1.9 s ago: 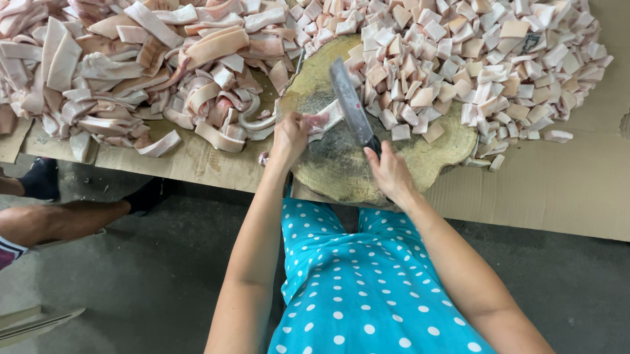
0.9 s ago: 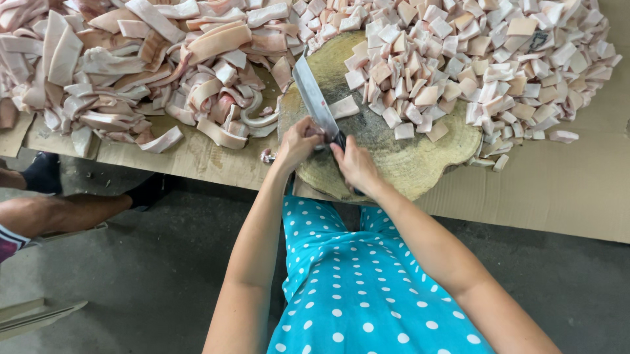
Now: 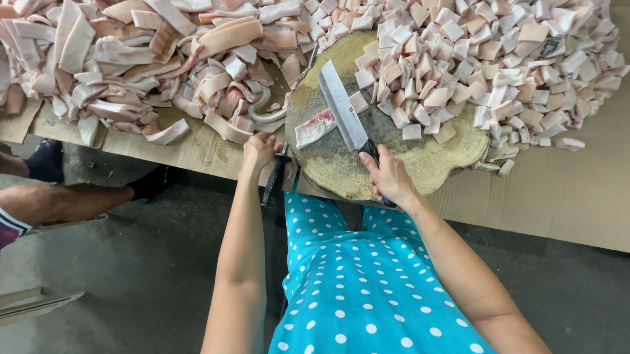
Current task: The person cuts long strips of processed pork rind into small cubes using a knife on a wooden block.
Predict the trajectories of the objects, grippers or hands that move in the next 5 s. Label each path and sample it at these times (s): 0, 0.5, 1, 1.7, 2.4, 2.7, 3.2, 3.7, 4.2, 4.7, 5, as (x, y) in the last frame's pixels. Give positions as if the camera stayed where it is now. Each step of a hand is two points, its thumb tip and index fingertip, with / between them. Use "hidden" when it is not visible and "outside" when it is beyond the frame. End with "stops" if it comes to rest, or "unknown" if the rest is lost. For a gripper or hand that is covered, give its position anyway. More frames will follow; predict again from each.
knife with black and blue handle: (349, 123) (354, 126) (367, 125) (362, 132) (348, 138) (351, 144) (355, 162) (350, 141) (348, 146) (336, 140) (322, 119)
left hand: (274, 138)/(270, 134) (326, 115)/(318, 119) (311, 120)/(314, 107) (326, 117)/(320, 120) (319, 118)/(321, 120) (322, 121)/(324, 122) (317, 120)/(318, 116) (319, 132)/(312, 126) (316, 128)/(310, 127) (314, 133)/(312, 129) (306, 148)/(305, 144)
right hand: (361, 156)/(371, 163) (364, 157)/(376, 162) (376, 159)/(387, 162) (370, 165)/(377, 173) (360, 166)/(361, 168) (364, 174)/(366, 175) (368, 192)/(371, 193) (361, 173)/(369, 179) (361, 180)/(368, 185) (349, 174)/(356, 173) (334, 150)/(345, 155)

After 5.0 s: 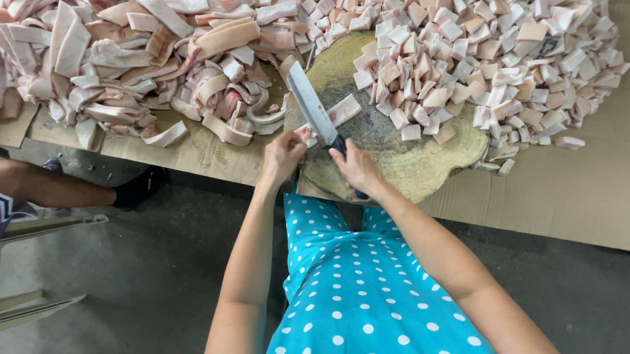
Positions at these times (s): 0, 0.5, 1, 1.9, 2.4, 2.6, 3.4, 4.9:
knife with black and blue handle: (319, 119) (360, 122) (368, 119) (318, 112) (373, 104) (367, 118) (365, 135) (355, 145)
red-streaked pork rind strip: (333, 118) (330, 117) (335, 116) (332, 111) (332, 111) (337, 110) (324, 119) (313, 124)
left hand: (303, 148)/(302, 144) (309, 137)/(305, 128) (319, 116)/(316, 111) (292, 140)/(290, 138) (277, 137)/(264, 128) (334, 115)/(322, 98) (344, 117)/(340, 105) (327, 117)/(327, 117)
right hand: (331, 150)/(342, 154) (368, 161)/(377, 166) (372, 160)/(382, 168) (329, 143)/(340, 147) (382, 149)/(393, 144) (380, 160)/(395, 148) (376, 173)/(390, 170) (373, 182)/(387, 174)

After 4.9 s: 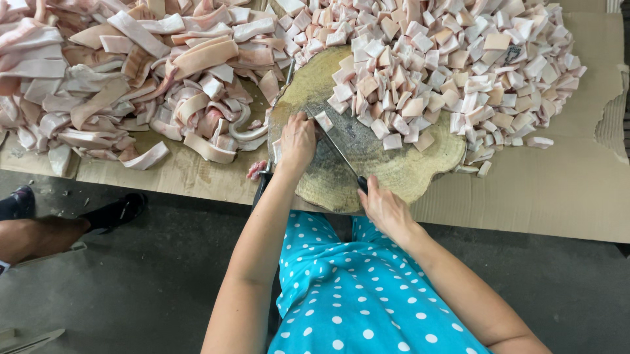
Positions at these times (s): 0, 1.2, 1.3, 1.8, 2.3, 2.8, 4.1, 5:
knife with black and blue handle: (341, 154) (346, 135) (358, 124) (341, 157) (313, 118) (298, 95) (320, 121) (346, 155)
red-streaked pork rind strip: (297, 136) (300, 132) (304, 127) (306, 131) (302, 126) (300, 117) (305, 116) (307, 116)
left hand: (311, 128)/(311, 128) (297, 143)/(295, 122) (303, 135)/(302, 116) (313, 129)/(311, 127) (311, 124)/(311, 126) (310, 128)/(310, 126) (306, 120)/(307, 117) (303, 121)/(306, 114)
right hand: (360, 190)/(374, 182) (364, 164)/(376, 157) (371, 163)/(384, 154) (363, 193)/(375, 185) (341, 154)/(351, 147) (328, 128)/(330, 122) (343, 160)/(353, 154) (367, 195)/(378, 184)

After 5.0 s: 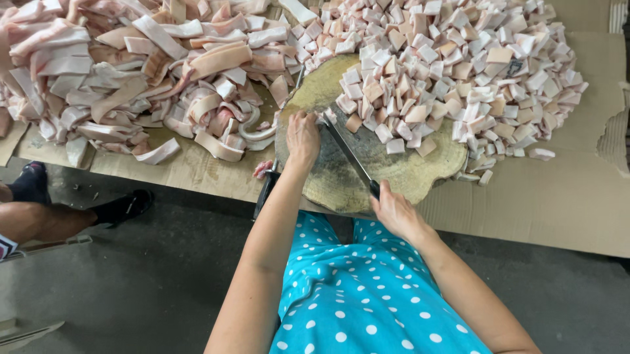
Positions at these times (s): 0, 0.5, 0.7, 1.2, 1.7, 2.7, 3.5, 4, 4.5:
knife with black and blue handle: (352, 159) (327, 127) (312, 109) (326, 127) (326, 122) (341, 157) (306, 104) (350, 103) (307, 134)
red-streaked pork rind strip: (316, 120) (314, 122) (314, 122) (314, 123) (319, 139) (315, 124) (313, 118) hidden hidden
left hand: (312, 125)/(315, 118) (309, 131)/(318, 121) (311, 131)/(318, 123) (310, 127)/(313, 119) (312, 139)/(323, 135) (319, 136)/(314, 125) (315, 123)/(313, 128) (315, 123)/(318, 113) (255, 127)/(259, 122)
right hand: (372, 198)/(382, 188) (349, 164)/(360, 157) (335, 146)/(345, 136) (358, 167)/(361, 158) (347, 160)/(358, 143) (356, 189)/(372, 186) (328, 137)/(338, 138) (363, 137)/(371, 138) (329, 166)/(343, 162)

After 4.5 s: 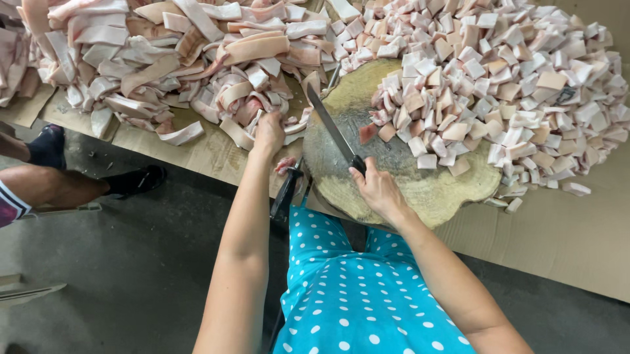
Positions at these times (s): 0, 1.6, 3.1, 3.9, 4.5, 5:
knife with black and blue handle: (335, 133) (396, 135) (359, 123) (401, 127) (385, 151) (363, 100)
long thin white pork rind strip: (285, 128) (277, 90) (308, 142) (311, 131) stops
left hand: (281, 118)/(285, 114) (278, 2)/(281, 1) (350, 126)/(353, 124) (345, 129)/(349, 113) (359, 122)/(361, 117) (360, 130)/(362, 120)
right hand: (353, 168)/(367, 166) (407, 172)/(422, 170) (374, 162)/(384, 160) (409, 164)/(420, 162) (393, 189)/(406, 186) (376, 143)/(385, 142)

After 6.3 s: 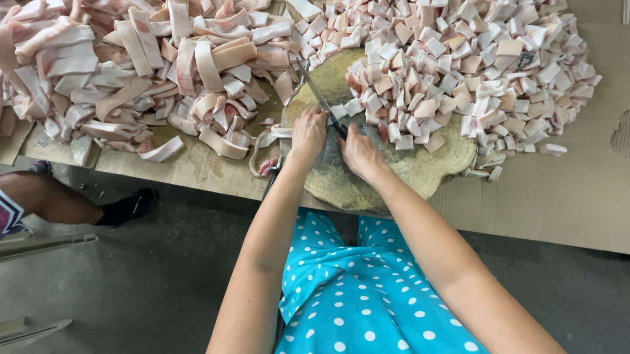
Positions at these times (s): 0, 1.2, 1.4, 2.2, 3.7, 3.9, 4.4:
knife with black and blue handle: (320, 98) (368, 135) (361, 141) (332, 95) (334, 89) (369, 112) (361, 142)
left hand: (325, 119)/(327, 118) (322, 119)/(328, 108) (325, 117)/(329, 106) (314, 130)/(320, 109) (318, 124)/(327, 106) (315, 119)/(314, 105) (330, 110)/(329, 107)
right hand: (342, 137)/(353, 136) (380, 174)/(393, 171) (376, 179)/(390, 175) (350, 132)/(363, 129) (351, 128)/(363, 127) (379, 147)/(389, 146) (375, 179)/(389, 175)

